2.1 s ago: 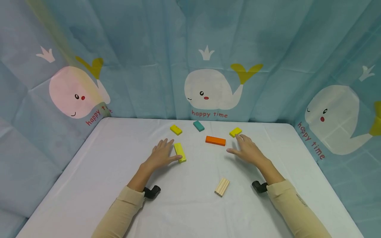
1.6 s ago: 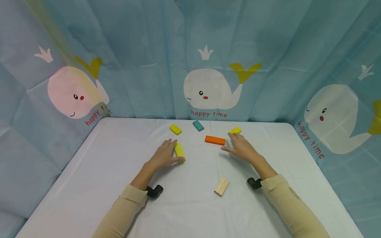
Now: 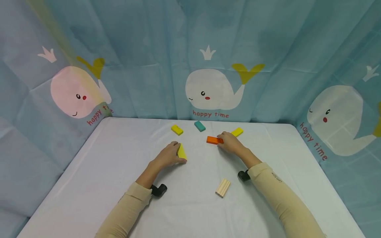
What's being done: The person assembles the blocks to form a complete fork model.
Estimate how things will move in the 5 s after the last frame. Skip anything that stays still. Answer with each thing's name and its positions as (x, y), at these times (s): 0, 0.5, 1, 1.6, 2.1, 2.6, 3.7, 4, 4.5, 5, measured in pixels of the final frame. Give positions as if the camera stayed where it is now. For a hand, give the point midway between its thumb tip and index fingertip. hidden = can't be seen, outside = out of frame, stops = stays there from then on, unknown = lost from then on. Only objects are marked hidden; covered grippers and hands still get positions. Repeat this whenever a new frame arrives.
long yellow block: (182, 152) (182, 152) (182, 152) (183, 153) (188, 155) (194, 157) (204, 161) stops
left hand: (179, 154) (179, 153) (179, 154) (182, 155) (187, 156) (193, 158) (203, 163) stops

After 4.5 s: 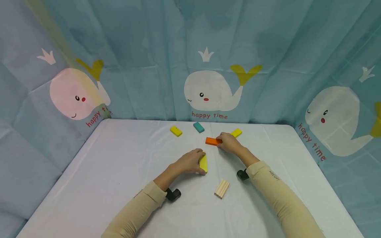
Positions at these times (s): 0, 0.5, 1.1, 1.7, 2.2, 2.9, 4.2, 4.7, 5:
long orange block: (215, 141) (215, 141) (215, 141) (214, 143) (211, 144) (208, 147) (203, 148) stops

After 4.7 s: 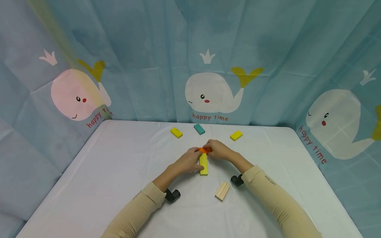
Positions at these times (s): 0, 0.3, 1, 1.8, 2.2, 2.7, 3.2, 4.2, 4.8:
right hand: (202, 152) (201, 152) (201, 152) (210, 150) (216, 157) (220, 168) (219, 184) (218, 195) (218, 195)

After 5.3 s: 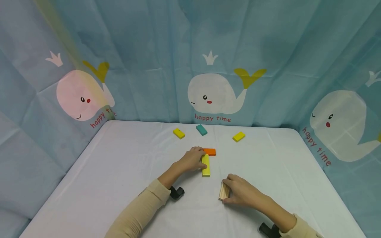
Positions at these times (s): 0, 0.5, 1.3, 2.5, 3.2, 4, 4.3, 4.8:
natural wood block: (224, 190) (222, 188) (214, 186) (207, 185) stops
right hand: (220, 194) (217, 191) (209, 188) (203, 188) (203, 188) (203, 187) (205, 185) (210, 167)

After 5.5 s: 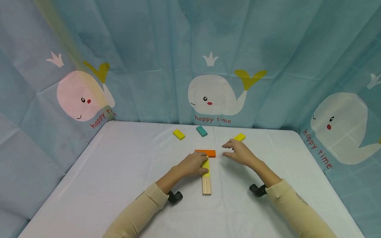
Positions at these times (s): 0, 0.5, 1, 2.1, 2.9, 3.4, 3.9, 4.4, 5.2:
short yellow block: (239, 138) (239, 138) (239, 138) (239, 137) (238, 137) (238, 138) (237, 138) (234, 136) (226, 137)
right hand: (219, 152) (225, 144) (230, 140) (234, 138) (235, 139) (234, 139) (233, 139) (229, 137) (221, 138)

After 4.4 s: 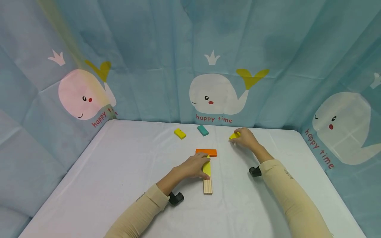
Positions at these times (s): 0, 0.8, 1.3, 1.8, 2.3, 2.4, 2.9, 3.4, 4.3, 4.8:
short yellow block: (235, 136) (228, 136) (224, 137) (221, 138) (218, 140) (218, 141) (216, 142) stops
right hand: (230, 137) (222, 138) (218, 138) (215, 140) (213, 142) (212, 142) (210, 144) (209, 145) (210, 146) (208, 141)

